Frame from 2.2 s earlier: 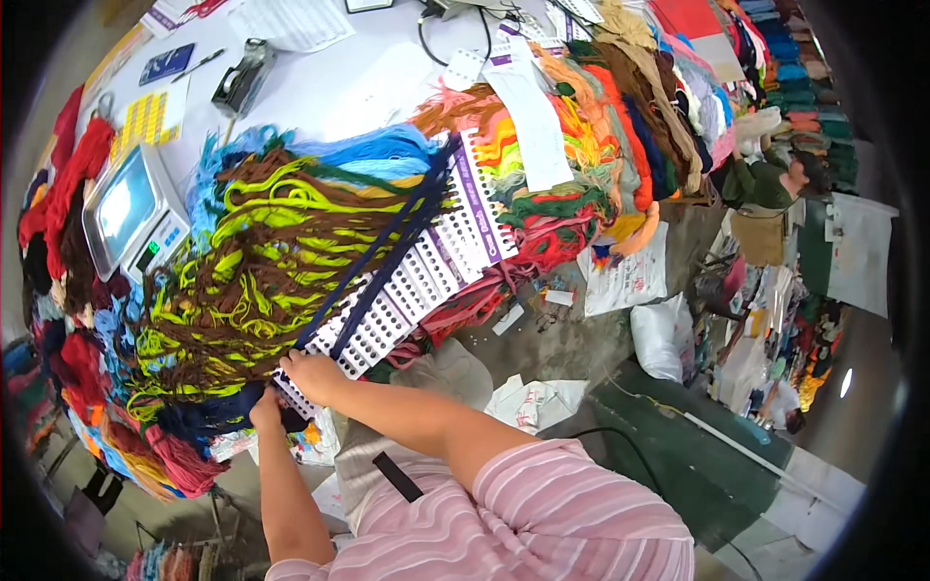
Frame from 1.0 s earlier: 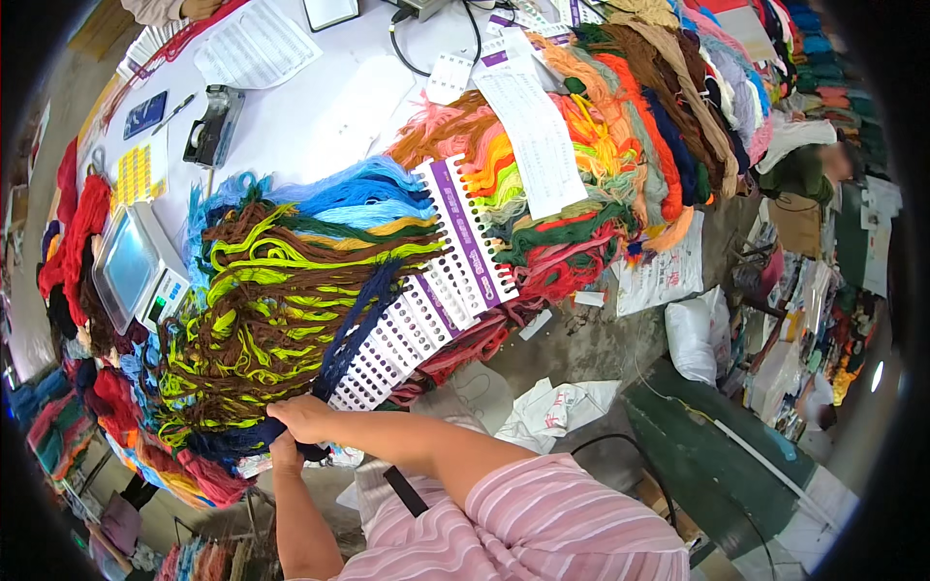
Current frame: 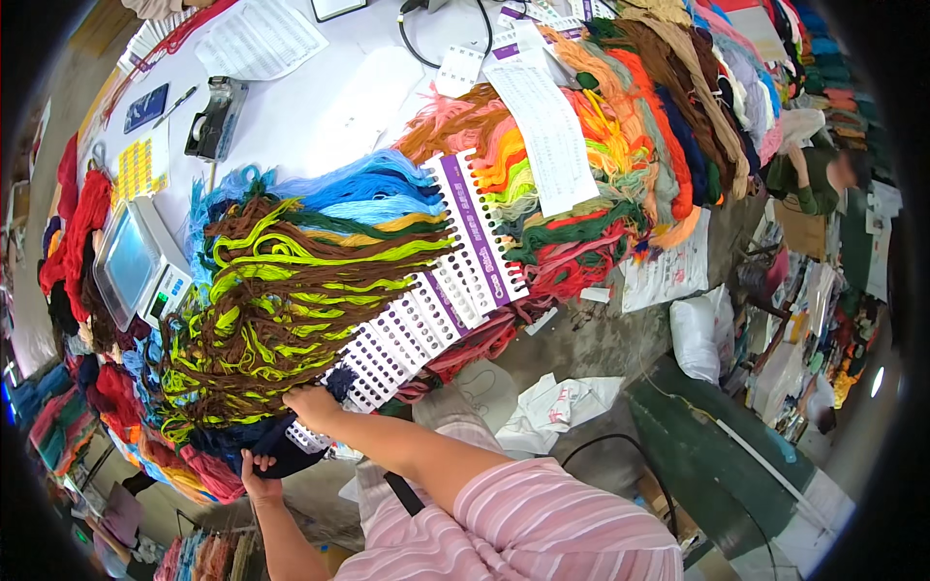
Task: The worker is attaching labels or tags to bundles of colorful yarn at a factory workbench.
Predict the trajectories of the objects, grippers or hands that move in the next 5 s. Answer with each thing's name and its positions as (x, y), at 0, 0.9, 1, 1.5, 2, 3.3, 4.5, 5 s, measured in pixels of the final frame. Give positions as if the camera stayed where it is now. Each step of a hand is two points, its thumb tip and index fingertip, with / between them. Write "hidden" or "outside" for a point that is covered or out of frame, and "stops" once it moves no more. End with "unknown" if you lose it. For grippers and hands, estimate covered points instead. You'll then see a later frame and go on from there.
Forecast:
large navy yarn bundle: (276, 456) (287, 463) (283, 465) (221, 501) (228, 534) (290, 432) (270, 441) (278, 432)
navy yarn strand: (312, 414) (284, 424) (282, 431) (256, 446) hidden hidden hidden hidden
navy yarn strand: hidden hidden hidden hidden (230, 514) (370, 335) (334, 372) (341, 369)
left hand: (248, 451)/(248, 455) (257, 464)/(265, 471) (252, 466)/(260, 473) (195, 498)/(193, 488) (209, 546)/(199, 489) (311, 402)/(314, 389) (269, 417)/(273, 412) (308, 411)/(295, 404)
right hand: (295, 416)/(291, 403) (299, 395)/(299, 388) (302, 401)/(302, 390) (312, 394)/(303, 385) (248, 506)/(239, 499) (321, 381)/(328, 376) (318, 395)/(309, 389) (324, 394)/(312, 386)

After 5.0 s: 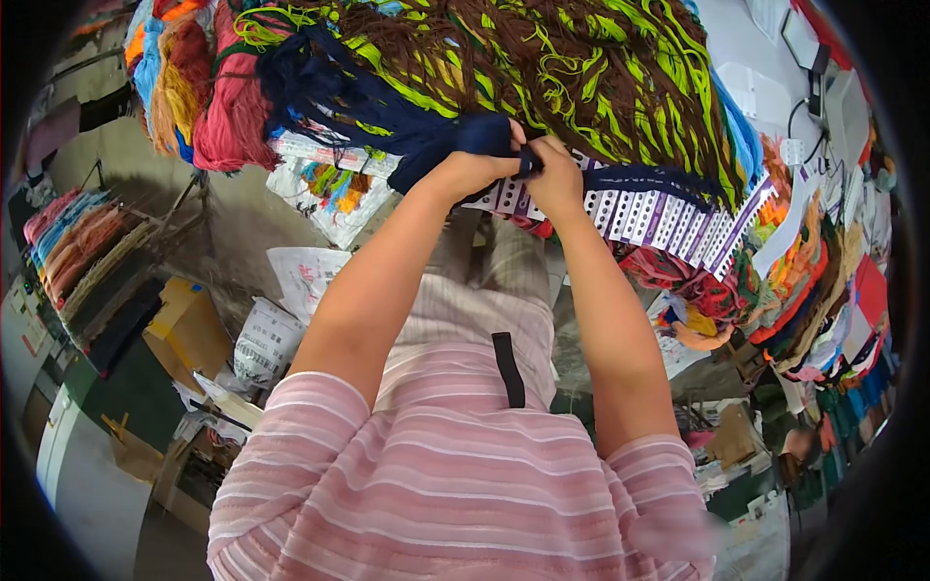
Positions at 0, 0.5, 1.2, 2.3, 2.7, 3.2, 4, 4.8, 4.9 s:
large navy yarn bundle: (443, 142) (344, 162) (260, 186) (238, 255) (260, 207) (454, 161) (444, 141) (473, 146) (475, 147)
navy yarn strand: (618, 179) (453, 150) hidden hidden hidden hidden hidden hidden hidden
navy yarn strand: hidden hidden hidden (543, 176) (784, 297) (653, 196) (645, 197) stops
left hand: (522, 164)/(520, 144) (332, 145)/(331, 147) (191, 173)/(284, 70) (137, 209)/(176, 237) (161, 176)/(172, 185) (538, 167)/(537, 171) (521, 147)/(506, 163) (546, 171)/(549, 156) (546, 169)/(549, 154)
right hand: (532, 166)/(533, 148) (546, 154)/(550, 150) (483, 148)/(486, 126) (703, 187)/(657, 192) (812, 349)/(814, 325) (555, 161)/(558, 162) (565, 175)/(581, 160) (570, 174)/(578, 145) (569, 174)/(573, 145)

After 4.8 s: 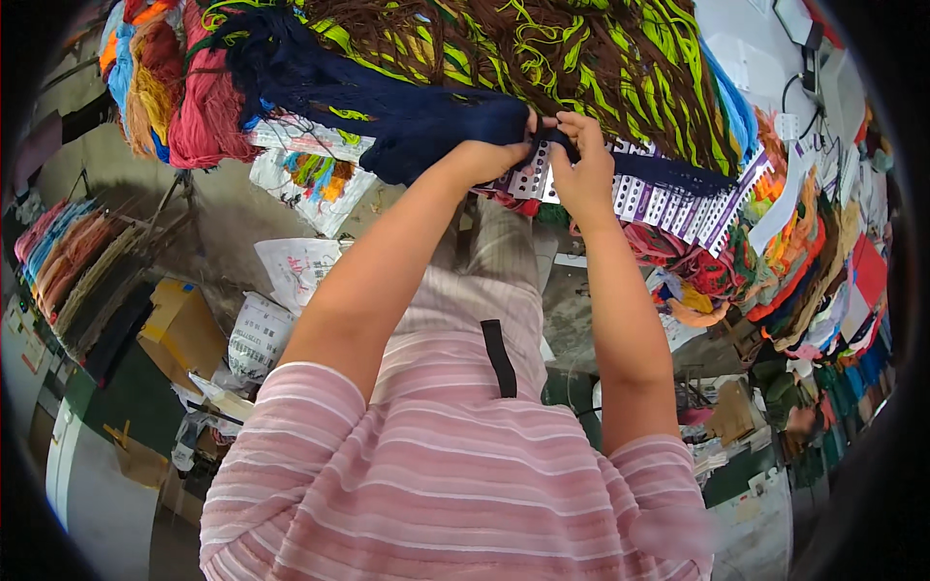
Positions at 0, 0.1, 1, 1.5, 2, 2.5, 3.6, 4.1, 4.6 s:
large navy yarn bundle: (450, 123) (453, 124) (288, 127) (208, 169) (193, 230) (234, 203) (246, 131) (435, 107) (448, 107)
navy yarn strand: (632, 166) (635, 166) (438, 114) hidden hidden hidden hidden hidden hidden
navy yarn strand: hidden hidden hidden hidden hidden (325, 155) (806, 229) (662, 173) (654, 175)
left hand: (529, 147)/(532, 131) (529, 144)/(532, 128) (248, 102)/(254, 100) (148, 157)/(213, 44) (168, 335)/(345, 53) (144, 257)/(352, 9) (331, 87)/(342, 73) (533, 135)/(537, 135) (541, 135)/(534, 146)
right hand: (555, 149)/(562, 118) (554, 149)/(557, 118) (534, 141)/(545, 122) (506, 122)/(506, 112) (361, 152)/(372, 99) (375, 153)/(373, 144) (751, 228)/(746, 211) (550, 138)/(553, 138) (554, 146)/(554, 139)

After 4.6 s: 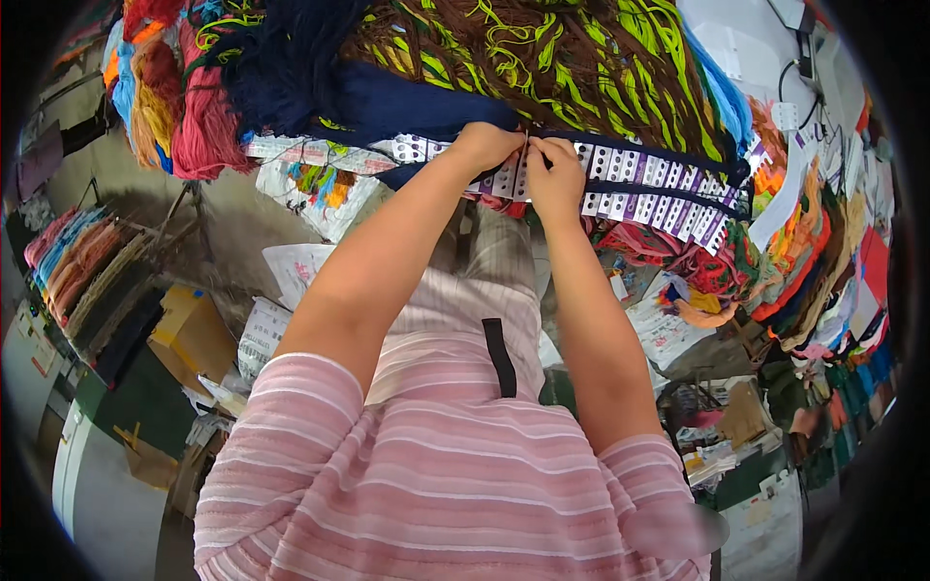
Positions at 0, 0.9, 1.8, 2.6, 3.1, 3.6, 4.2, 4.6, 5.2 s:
large navy yarn bundle: (429, 113) (426, 109) (327, 131) (213, 167) (273, 179) (222, 99) (422, 105) (432, 110) (414, 94)
navy yarn strand: (639, 168) (624, 155) (447, 139) hidden hidden hidden hidden hidden hidden
navy yarn strand: hidden hidden hidden hidden (405, 159) (786, 263) (659, 170) (652, 171) (646, 162)
left hand: (522, 136)/(516, 146) (515, 139)/(511, 128) (326, 137)/(329, 145) (176, 140)/(209, 75) (221, 199)/(395, 102) (123, 108)/(128, 124) (530, 144)/(530, 154) (540, 140)/(535, 151) (453, 93)/(469, 105)
right hand: (533, 145)/(535, 139) (549, 151)/(552, 125) (550, 137)/(553, 130) (550, 130)/(548, 119) (461, 190)/(459, 198) (833, 319)/(822, 305) (547, 138)/(547, 143) (549, 153)/(551, 147) (565, 162)/(571, 146)

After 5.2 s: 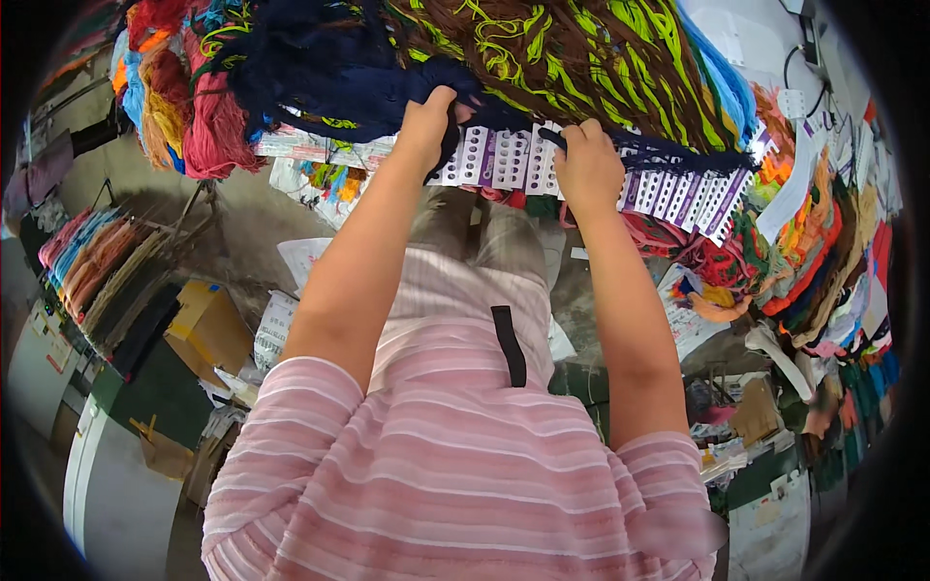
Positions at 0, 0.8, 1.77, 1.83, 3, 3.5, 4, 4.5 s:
large navy yarn bundle: (414, 90) (452, 102) (250, 73) (231, 63) (270, 58) (455, 93) (458, 94) (441, 78)
navy yarn strand: (647, 153) (636, 149) (457, 105) hidden hidden hidden hidden hidden
navy yarn strand: hidden hidden hidden hidden (804, 224) (676, 163) stops
left hand: (452, 89)/(468, 99) (543, 142)/(530, 133) (234, 43)/(231, 49) (223, 36)/(221, 37) (267, 38)/(282, 20) (554, 133)/(553, 134) (554, 132)/(549, 139) (486, 95)/(505, 105)
right hand: (565, 153)/(571, 138) (551, 145)/(550, 124) (550, 139)/(553, 121) (551, 140)/(552, 123) (796, 262)/(795, 238) (566, 133)/(569, 135) (568, 148)/(573, 135) (586, 153)/(588, 136)

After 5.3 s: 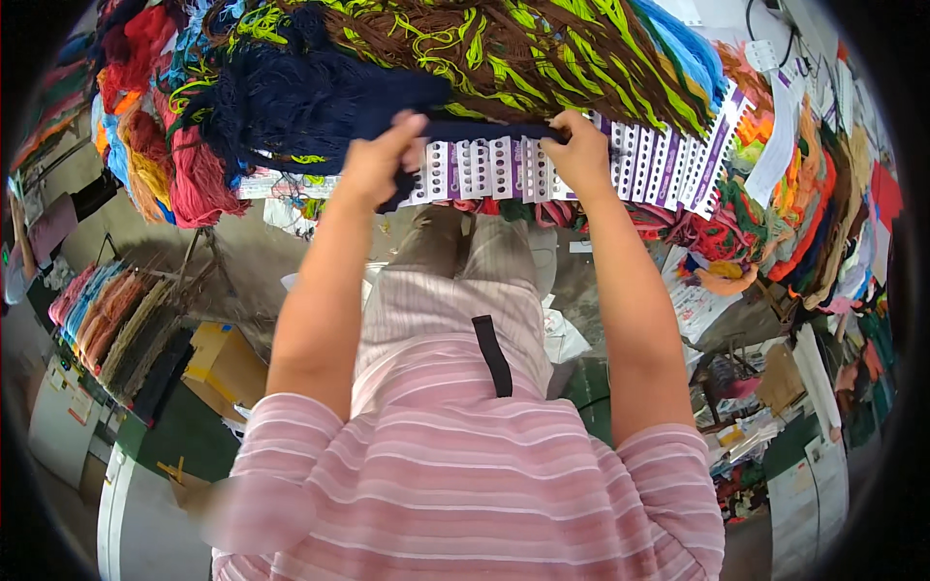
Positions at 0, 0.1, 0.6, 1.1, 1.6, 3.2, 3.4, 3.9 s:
large navy yarn bundle: (381, 107) (336, 135) (316, 133) (138, 147) hidden hidden hidden hidden
navy yarn strand: (494, 131) (450, 133) (452, 130) hidden hidden hidden hidden hidden
left hand: (421, 123)/(418, 127) (363, 135)/(358, 137) (318, 131)/(314, 138) (100, 120)/(111, 111) unknown
right hand: (548, 140)/(556, 124) (552, 134)/(559, 127) (535, 138)/(541, 124) (555, 135)/(557, 127) (599, 134)/(594, 122) unknown

